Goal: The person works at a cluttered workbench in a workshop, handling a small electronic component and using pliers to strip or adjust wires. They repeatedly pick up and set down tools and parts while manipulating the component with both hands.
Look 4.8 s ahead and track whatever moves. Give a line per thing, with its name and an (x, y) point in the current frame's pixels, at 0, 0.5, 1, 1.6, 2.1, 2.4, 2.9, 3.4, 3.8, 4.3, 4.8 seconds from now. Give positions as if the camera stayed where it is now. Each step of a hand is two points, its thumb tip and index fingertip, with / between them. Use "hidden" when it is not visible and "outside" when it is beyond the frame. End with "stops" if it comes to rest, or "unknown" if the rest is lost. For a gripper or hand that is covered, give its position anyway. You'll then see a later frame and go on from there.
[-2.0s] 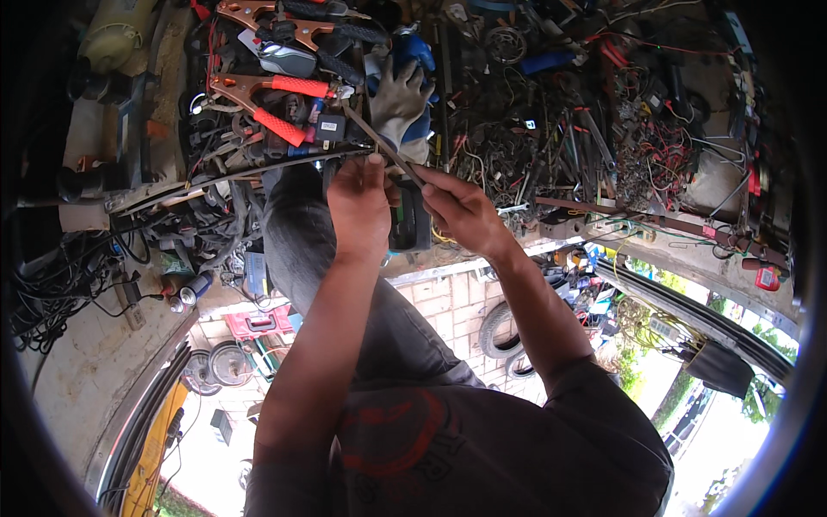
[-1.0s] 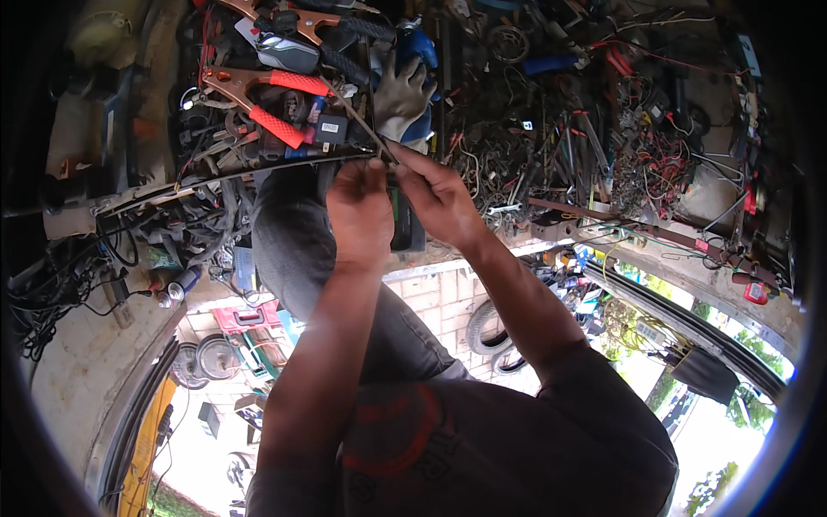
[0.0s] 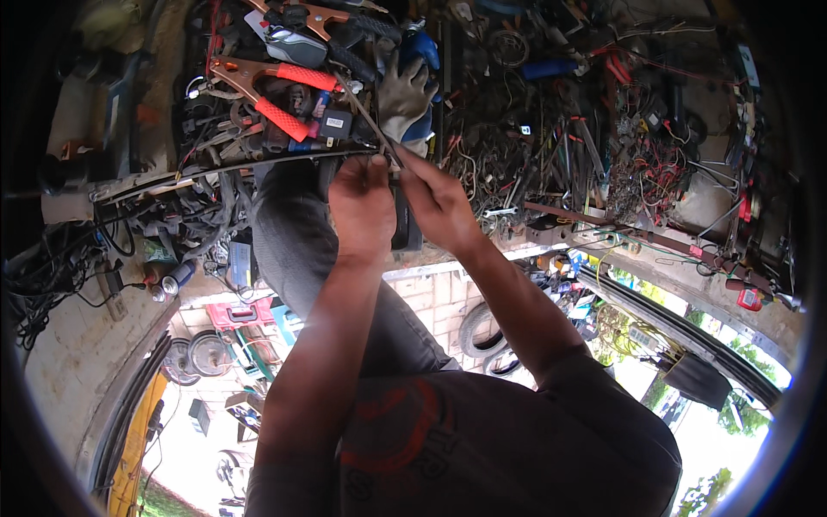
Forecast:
flat metal hand file: (372, 124) (383, 138) (385, 144) (374, 136) (389, 147) (389, 148) (365, 124) (397, 156) (371, 134) (390, 150) (368, 120)
right hand: (409, 183)/(400, 152) (411, 188)/(402, 156) (413, 186)/(404, 154) (424, 191)/(413, 160) (413, 189)/(404, 156) (413, 186)/(405, 154) (411, 181)/(398, 150) (421, 197)/(409, 167) (424, 194)/(412, 165) (418, 194)/(406, 166) (407, 186)/(398, 155)

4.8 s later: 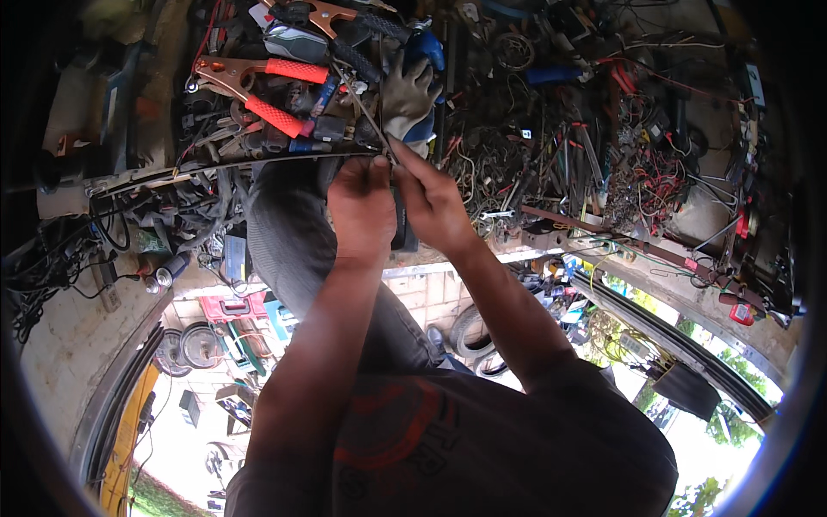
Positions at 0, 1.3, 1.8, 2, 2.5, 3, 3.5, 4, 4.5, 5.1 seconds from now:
flat metal hand file: (371, 120) (379, 137) (383, 136) (373, 121) (395, 159) (370, 129) (405, 165) (372, 127) (395, 157) (400, 160)
right hand: (407, 190)/(399, 157) (416, 186)/(405, 152) (407, 189)/(399, 157) (409, 191)/(402, 158) (413, 195)/(408, 158) (419, 194)/(408, 162) (434, 200)/(422, 161) (408, 180)/(399, 145) (411, 196)/(405, 162) (428, 199)/(416, 163)

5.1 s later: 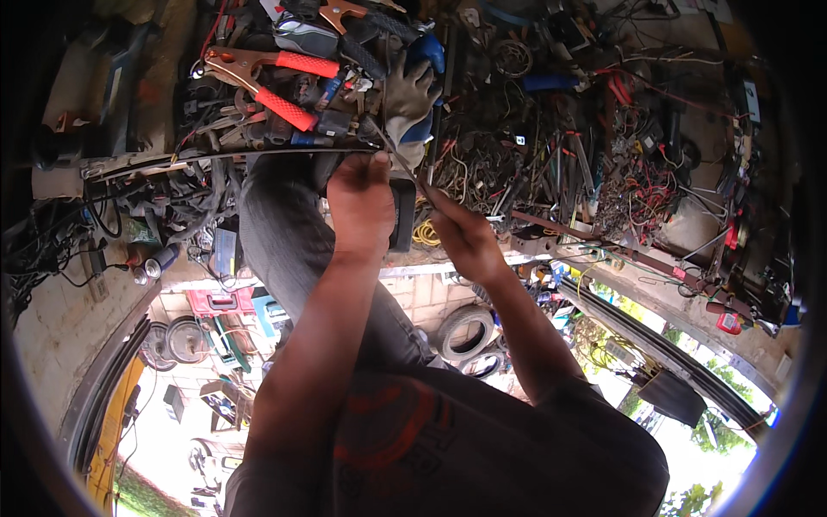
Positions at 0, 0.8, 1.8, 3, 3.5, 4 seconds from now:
flat metal hand file: (401, 159) (404, 153) (431, 168) (408, 166) (393, 146) (385, 132)
right hand: (426, 199)/(416, 162) (469, 194)/(449, 166) (468, 226)/(462, 194) (448, 214)/(438, 182) (417, 203)/(417, 167) (406, 193)/(405, 158)

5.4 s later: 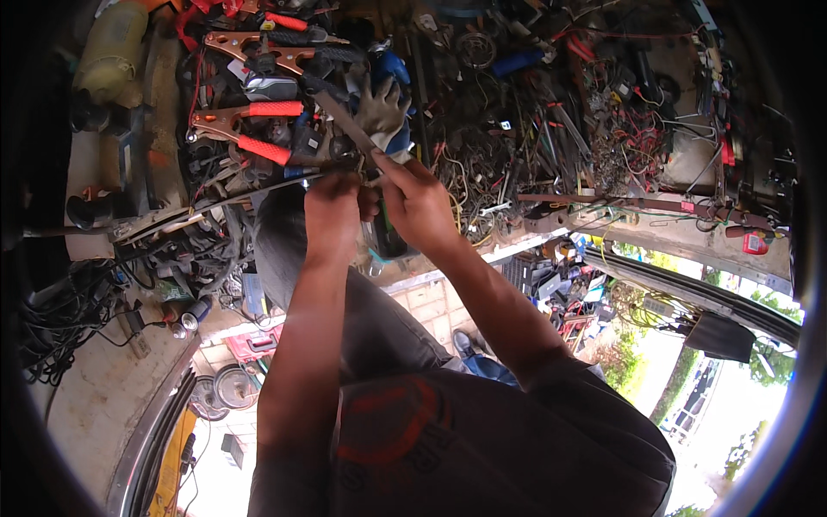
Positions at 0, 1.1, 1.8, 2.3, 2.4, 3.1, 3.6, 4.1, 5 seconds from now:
flat metal hand file: (357, 136) (311, 51) (288, 88) (217, 110) (245, 104) (333, 197) (320, 124) (245, 202) (232, 262)
small metal component: (360, 168) (291, 189) (278, 187) (236, 231) (247, 227) (322, 207) (285, 234) (266, 244) (252, 295)
left hand: (356, 175)/(364, 182) (282, 207)/(300, 211) (285, 218)/(288, 212) (229, 238)/(261, 269) (245, 257)/(261, 276) (325, 214)/(342, 220) (283, 251)/(305, 259) (268, 261)/(295, 272) (243, 307)/(272, 315)
right hand: (394, 186)/(384, 158) (289, 117)/(304, 73) (274, 182)/(279, 122) (263, 172)/(243, 116) (269, 197)/(248, 136) (385, 249)/(375, 203) (370, 183)/(353, 135) (333, 248)/(296, 206) (326, 254)/(278, 248)

